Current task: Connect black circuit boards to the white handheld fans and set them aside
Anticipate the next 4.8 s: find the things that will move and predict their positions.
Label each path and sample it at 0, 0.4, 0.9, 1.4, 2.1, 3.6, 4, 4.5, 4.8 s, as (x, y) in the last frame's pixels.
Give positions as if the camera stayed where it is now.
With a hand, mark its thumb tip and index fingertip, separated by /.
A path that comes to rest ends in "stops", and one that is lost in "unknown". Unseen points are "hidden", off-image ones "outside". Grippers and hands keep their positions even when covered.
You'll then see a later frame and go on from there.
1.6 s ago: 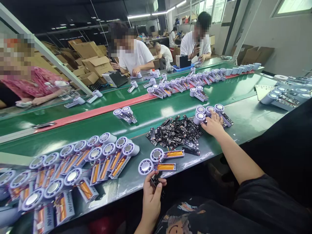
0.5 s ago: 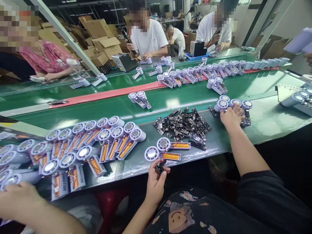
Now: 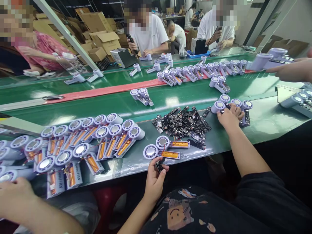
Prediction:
black circuit board: (159, 166) (159, 167) (159, 166) (160, 171) (157, 166) (153, 167) (157, 169) (155, 168) (152, 168)
left hand: (164, 168)/(160, 159) (164, 168)/(160, 159) (164, 167)/(161, 159) (163, 167)/(160, 159) (161, 165)/(160, 161) (156, 165)/(154, 155) (163, 168)/(162, 156) (161, 170)/(155, 161) (154, 167)/(156, 165)
right hand: (219, 112)/(223, 111) (206, 113)/(208, 110) (204, 114)/(207, 114) (197, 123)/(198, 120) (165, 150)/(165, 153) (161, 154)/(160, 154) (165, 155)/(163, 157) (156, 153)/(157, 154) (157, 165)/(161, 167)

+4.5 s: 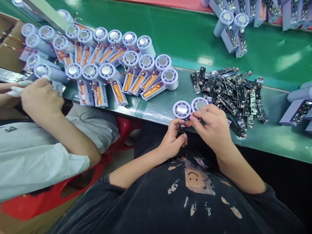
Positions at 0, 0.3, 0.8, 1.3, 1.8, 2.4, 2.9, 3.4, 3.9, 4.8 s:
black circuit board: (182, 131) (180, 129) (181, 131) (181, 127) (182, 129) (183, 130) (184, 124) stops
left hand: (187, 135)/(184, 124) (185, 130)/(184, 127) (187, 132)/(186, 134) (184, 130)/(179, 121) (187, 132)/(185, 125) (186, 132)/(189, 126) (187, 128)/(185, 121) (189, 130)/(188, 124) (187, 129)/(185, 122) (188, 128)/(186, 128)
right hand: (192, 117)/(190, 118) (187, 130)/(187, 132) (189, 130)/(190, 133) (188, 128)/(187, 129) (189, 127)/(191, 132) (188, 126)/(190, 132) (189, 123)/(187, 123) (188, 123)/(186, 126) (202, 122)/(199, 120) (188, 125)/(188, 127)

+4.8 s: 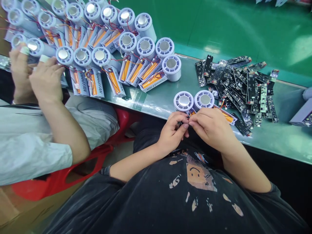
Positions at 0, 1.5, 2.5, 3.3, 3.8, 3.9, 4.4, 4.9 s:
white handheld fan with orange battery: (188, 107) (188, 107) (188, 107) (188, 107) (183, 107) (183, 107) (179, 113) (179, 109)
black circuit board: (184, 122) (187, 122) (181, 129) (189, 129) (187, 125) (186, 126) (194, 126) (193, 119)
left hand: (189, 125)/(187, 123) (190, 124)/(187, 120) (173, 133)/(182, 116) (186, 125)/(195, 111) (179, 115)/(186, 112) (181, 118)/(188, 111) (178, 111)/(184, 111) (181, 115)/(183, 110)
right hand: (190, 121)/(190, 123) (191, 120)/(192, 123) (181, 139)/(186, 136) (186, 133)/(187, 134) (183, 128)/(182, 127) (181, 128)/(181, 127) (193, 123)/(190, 124) (192, 116)/(187, 121)

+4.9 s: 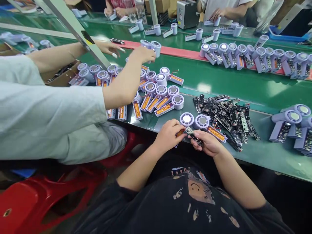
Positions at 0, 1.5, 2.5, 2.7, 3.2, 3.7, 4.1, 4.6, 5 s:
white handheld fan with orange battery: (183, 128) (183, 125) (183, 126) (184, 125) (183, 129) (186, 134) stops
left hand: (184, 134)/(185, 130) (183, 130)/(181, 130) (181, 135)/(183, 130) (183, 134)/(182, 136) (177, 133)/(182, 126) (181, 132)/(189, 121) (183, 136)/(183, 124) (184, 135)/(183, 136) (182, 136)/(186, 129)
right hand: (193, 133)/(189, 138) (191, 133)/(188, 139) (190, 135)/(192, 141) (187, 135)/(189, 138) (187, 132)/(190, 138) (186, 137)/(191, 143) (188, 138)/(193, 143) (191, 138)/(194, 144) (191, 137)/(194, 142)

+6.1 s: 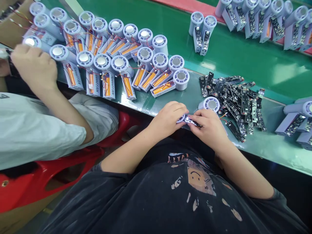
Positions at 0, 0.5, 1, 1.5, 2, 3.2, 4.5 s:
white handheld fan with orange battery: (187, 120) (186, 119) (189, 122) (184, 120) (183, 120) (189, 113) (189, 114)
left hand: (185, 120)/(189, 114) (186, 120)/(188, 115) (187, 122)/(190, 116) (184, 138)/(186, 125) (182, 146)/(183, 120) (185, 119)/(190, 105) (184, 117)/(191, 109)
right hand: (189, 122)/(186, 118) (188, 121)/(185, 119) (196, 128)/(195, 120) (197, 126)/(193, 121) (197, 126)/(193, 122) (198, 123)/(196, 119) (198, 122)/(195, 118)

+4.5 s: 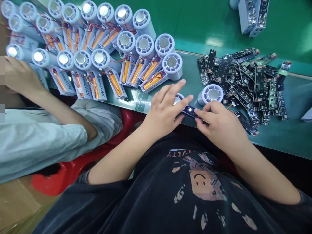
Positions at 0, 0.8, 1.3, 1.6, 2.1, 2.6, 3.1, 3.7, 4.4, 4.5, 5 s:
white handheld fan with orange battery: (186, 108) (186, 110) (185, 114) (185, 113) (186, 114) (185, 113) (185, 112) (185, 113) (189, 117) stops
black circuit board: (192, 112) (194, 115) (193, 117) (193, 117) (193, 116) (191, 115) (190, 115) (190, 116) (196, 119) stops
left hand: (180, 112)/(189, 102) (181, 126)/(182, 110) (175, 128)/(180, 118) (175, 121)/(177, 115) (177, 120)/(177, 117) (179, 116)/(186, 102) (182, 113)/(188, 106) (186, 116)/(189, 111) (186, 117)/(189, 111) (186, 117)/(189, 111) (184, 119)/(194, 99)
right hand: (198, 117)/(194, 112) (200, 121)/(195, 114) (200, 123)/(194, 117) (199, 123)/(194, 116) (199, 122)/(194, 116) (196, 121)/(193, 114) (193, 120)/(191, 116) (191, 120)/(189, 114) (207, 126)/(206, 121) (206, 126)/(205, 121) (210, 127)/(216, 112)

